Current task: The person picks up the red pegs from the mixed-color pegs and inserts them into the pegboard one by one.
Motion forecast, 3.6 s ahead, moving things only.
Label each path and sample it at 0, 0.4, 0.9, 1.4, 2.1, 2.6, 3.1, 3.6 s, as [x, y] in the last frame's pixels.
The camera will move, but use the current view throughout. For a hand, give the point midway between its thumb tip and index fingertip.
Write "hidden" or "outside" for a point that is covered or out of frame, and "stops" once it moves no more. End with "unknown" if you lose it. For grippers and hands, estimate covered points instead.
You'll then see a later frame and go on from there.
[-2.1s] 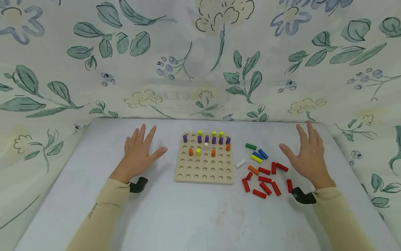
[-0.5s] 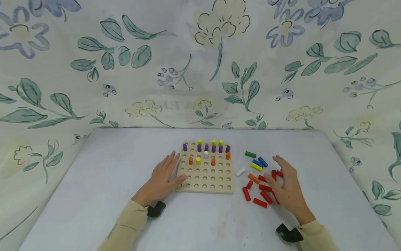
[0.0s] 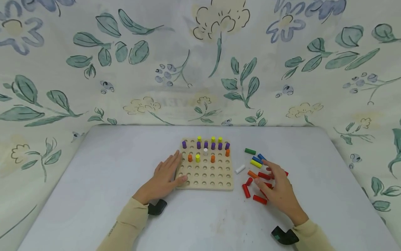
red peg: [249, 182] [249, 182] [249, 182] [249, 181] [248, 177] [246, 176] [242, 174] [240, 172]
right hand: [247, 170] [241, 175] [238, 179] [238, 181] [237, 177] [234, 177] [230, 175] [227, 173]

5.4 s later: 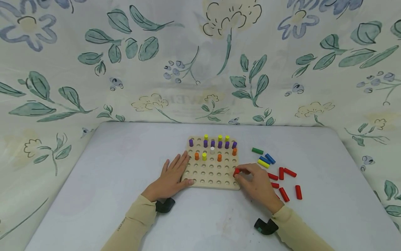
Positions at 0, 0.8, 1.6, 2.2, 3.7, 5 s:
right hand: [225, 172] [224, 173] [236, 171] [244, 171] [240, 185] [238, 188]

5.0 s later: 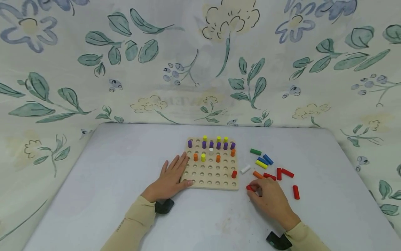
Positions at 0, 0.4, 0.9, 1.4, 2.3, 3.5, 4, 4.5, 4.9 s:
red peg: [250, 188] [250, 184] [250, 181] [248, 178] [245, 176] [240, 177] [237, 179] stops
right hand: [237, 189] [237, 184] [237, 181] [235, 179] [232, 177] [227, 178] [224, 180] stops

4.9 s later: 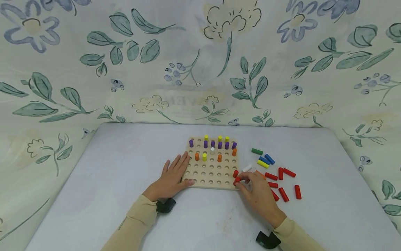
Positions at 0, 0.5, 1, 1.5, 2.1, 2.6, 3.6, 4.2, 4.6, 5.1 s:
right hand: [226, 181] [225, 182] [225, 182] [227, 183] [235, 178] [243, 172] [263, 162] [274, 159] [276, 161] [273, 165]

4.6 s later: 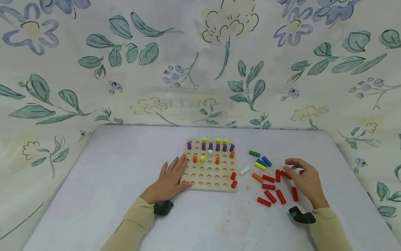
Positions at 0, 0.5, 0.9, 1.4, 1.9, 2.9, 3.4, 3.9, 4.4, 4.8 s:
red peg: [286, 174] [286, 174] [286, 174] [286, 174] [284, 170] [278, 167] [273, 167] [266, 167] [255, 168] [247, 168]
right hand: [273, 163] [271, 167] [270, 171] [271, 173] [271, 169] [266, 165] [261, 165] [254, 166] [244, 168] [237, 168]

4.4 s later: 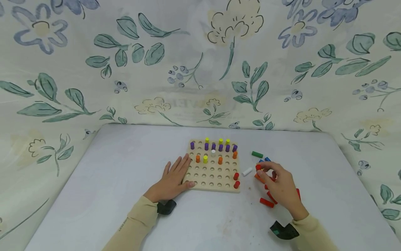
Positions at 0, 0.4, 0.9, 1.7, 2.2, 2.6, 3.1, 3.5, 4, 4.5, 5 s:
red peg: [259, 168] [251, 168] [243, 167] [233, 169] [232, 169] [230, 172] [229, 173] stops
right hand: [247, 168] [240, 168] [232, 167] [222, 168] [220, 168] [218, 170] [218, 172] [218, 173] [217, 174] [217, 173] [221, 170]

